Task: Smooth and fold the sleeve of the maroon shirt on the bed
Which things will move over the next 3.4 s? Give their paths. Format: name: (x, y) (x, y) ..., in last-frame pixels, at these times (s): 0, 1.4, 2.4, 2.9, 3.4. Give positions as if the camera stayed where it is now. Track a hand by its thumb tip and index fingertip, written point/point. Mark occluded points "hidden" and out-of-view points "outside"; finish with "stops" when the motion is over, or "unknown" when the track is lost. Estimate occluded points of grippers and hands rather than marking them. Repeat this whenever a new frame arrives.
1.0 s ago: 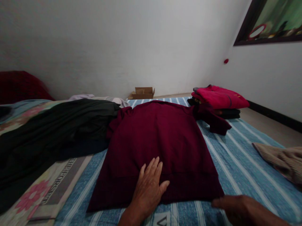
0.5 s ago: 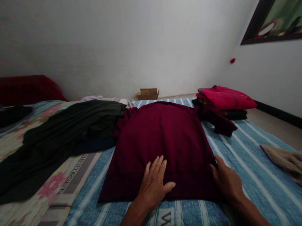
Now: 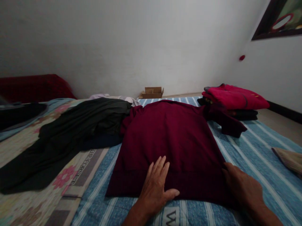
left hand: (174, 193)/(170, 164) (144, 198)/(158, 187) (136, 188)/(145, 189) (132, 195)/(145, 189) (120, 197)/(134, 183)
right hand: (225, 170)/(224, 167) (182, 198)/(173, 177) (182, 197)/(173, 178) (183, 196)/(172, 181) (181, 202)/(168, 187)

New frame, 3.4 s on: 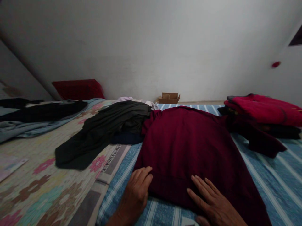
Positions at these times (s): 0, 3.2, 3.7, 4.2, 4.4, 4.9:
maroon shirt: (189, 152) (183, 140) (183, 140) (181, 136) (179, 135) (179, 135)
left hand: (142, 189)/(154, 180) (145, 149)/(144, 146) (187, 138)/(184, 131) stops

